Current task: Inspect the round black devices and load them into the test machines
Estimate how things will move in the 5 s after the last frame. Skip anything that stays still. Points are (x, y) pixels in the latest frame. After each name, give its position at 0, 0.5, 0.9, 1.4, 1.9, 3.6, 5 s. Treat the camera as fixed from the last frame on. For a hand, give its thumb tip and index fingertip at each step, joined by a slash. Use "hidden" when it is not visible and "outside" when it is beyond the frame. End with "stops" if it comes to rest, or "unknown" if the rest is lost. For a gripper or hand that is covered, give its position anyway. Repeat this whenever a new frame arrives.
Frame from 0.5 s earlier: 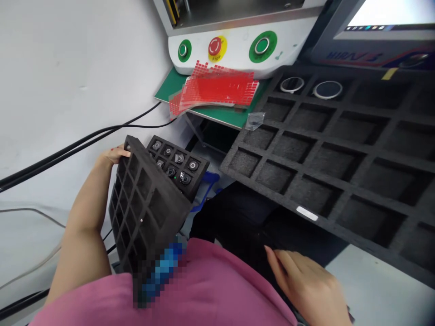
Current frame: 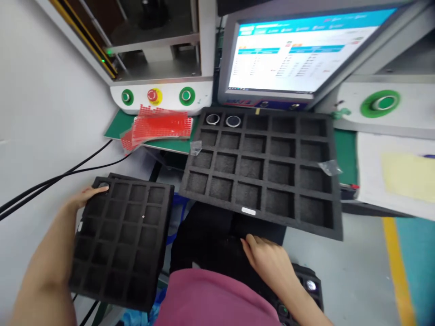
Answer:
black foam compartment tray: (121, 241) (154, 194) (154, 194) (154, 194) (154, 194) (116, 262) (117, 257)
round black watch with green dot: hidden (112, 183) (112, 204) stops
small red sticker: hidden hidden hidden hidden (212, 221) (148, 298) (134, 215)
small red sticker: hidden hidden hidden hidden (205, 227) (146, 308) (133, 223)
left hand: (116, 186)/(109, 194) (123, 180)/(112, 158) (190, 222)/(201, 229) (264, 234)/(255, 247) (252, 228)/(232, 226) (159, 282)/(154, 283) (161, 200)/(155, 204)
right hand: (248, 236)/(251, 250) (224, 241)/(241, 238) (218, 250)/(224, 227) (308, 264)/(259, 254) (306, 256)/(285, 243) unknown

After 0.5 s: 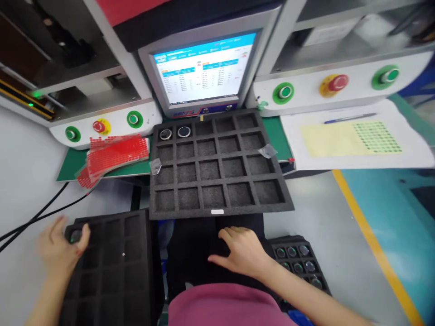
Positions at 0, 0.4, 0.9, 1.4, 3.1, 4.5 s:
black foam compartment tray: (109, 272) (109, 272) (109, 272) (109, 272) outside outside
round black watch with green dot: (74, 235) (78, 260) stops
small red sticker: hidden hidden hidden (169, 247) outside (103, 265)
small red sticker: hidden hidden hidden (163, 257) outside (103, 276)
left hand: (88, 226)/(66, 208) (167, 247)/(177, 251) (240, 230)/(236, 246) (203, 242)/(195, 242) outside (131, 236)/(126, 242)
right hand: (208, 251)/(222, 242) (195, 269)/(199, 240) (258, 255)/(226, 259) (260, 245)/(241, 240) unknown

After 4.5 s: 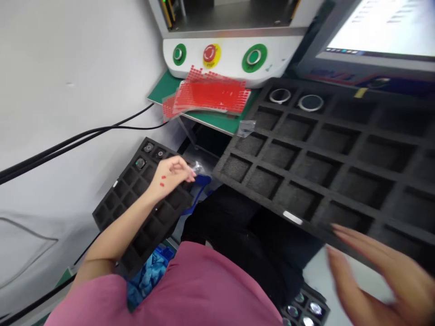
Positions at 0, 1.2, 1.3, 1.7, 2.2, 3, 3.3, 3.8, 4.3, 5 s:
round black watch body: (186, 169) (186, 169) (186, 167) (185, 165) (279, 188) (291, 198) (312, 206) (301, 204) (318, 228) (357, 241)
small red sticker: (164, 177) (174, 176) (178, 178) (198, 190) (251, 221) (319, 245) (362, 261) (372, 263) (361, 266) (370, 267)
small red sticker: (162, 185) (173, 180) (177, 183) (197, 196) (250, 230) (248, 235) (254, 240) (260, 236) (278, 268) hidden
left hand: (192, 170)/(185, 173) (188, 173)/(190, 176) (185, 169)/(186, 168) (188, 167)/(186, 165) (300, 199)/(286, 191) (317, 210)/(299, 198) (326, 209)/(311, 203) (325, 209)/(318, 205) (344, 238)/(347, 226) (350, 269)/(394, 224)

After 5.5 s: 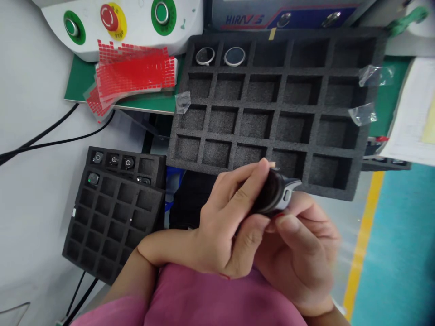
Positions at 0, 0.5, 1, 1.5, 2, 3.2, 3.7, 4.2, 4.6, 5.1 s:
round black watch body: (277, 193) (270, 190) (256, 178) (274, 191) (283, 195) hidden (237, 172) (281, 193) (299, 196) (259, 176)
small red sticker: (278, 213) (274, 205) (270, 198) (285, 203) hidden hidden hidden (331, 238) (302, 209) (279, 186)
small red sticker: hidden hidden (199, 261) (217, 264) (225, 269) hidden hidden hidden hidden (212, 245)
left hand: (271, 230)/(285, 163) (264, 223)/(282, 163) (257, 202)/(292, 165) (286, 216)/(291, 207) (281, 217)/(297, 201) unknown
right hand: (281, 213)/(284, 226) (273, 208)/(275, 224) (274, 198)/(288, 195) (286, 202)/(274, 192) (286, 205)/(287, 202) unknown

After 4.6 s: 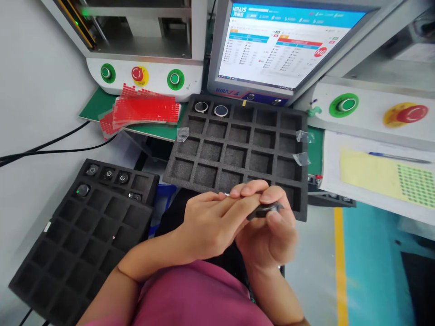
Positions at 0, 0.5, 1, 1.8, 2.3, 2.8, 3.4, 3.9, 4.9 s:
round black watch body: (266, 209) (244, 193) (226, 145) stops
round black watch body: (123, 178) (123, 178) (123, 178) (123, 178) (123, 178) (126, 181) (125, 181) (154, 178) (178, 183)
small red sticker: (257, 202) (247, 191) hidden hidden (223, 140) stops
small red sticker: hidden (202, 239) (204, 153) (235, 190) hidden hidden hidden hidden hidden
left hand: (250, 212)/(260, 200) (243, 201)/(251, 195) (226, 146)/(223, 143) (245, 142)/(242, 129) (177, 138)/(181, 134) (124, 186)/(130, 177) (124, 186)/(129, 178) (153, 178)/(148, 178) (182, 184)/(184, 183)
right hand: (268, 205)/(261, 208) (248, 194)/(243, 190) (272, 184)/(274, 180) (232, 192)/(238, 189) unknown

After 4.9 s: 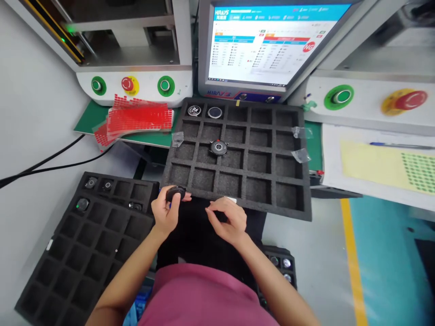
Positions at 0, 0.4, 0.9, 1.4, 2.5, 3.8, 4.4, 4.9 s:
round black watch body: (175, 193) (225, 204) (243, 207) (246, 208) (256, 206) (264, 219) (273, 234) (259, 226)
small red sticker: hidden hidden (244, 223) (240, 223) hidden (258, 222) (257, 225) (255, 227)
left hand: (180, 194)/(182, 192) (226, 210)/(234, 193) (233, 221)/(248, 193) (237, 230)/(244, 195) (247, 227)/(258, 194) (251, 229)/(259, 217) (255, 239)/(264, 222) (248, 231)/(258, 218)
right hand: (212, 208)/(210, 215) (230, 217)/(233, 221) (241, 221)/(243, 228) (239, 222)/(243, 228) (244, 216)/(257, 227) (256, 221)/(254, 214) (262, 230)/(264, 235) (252, 232)/(255, 219)

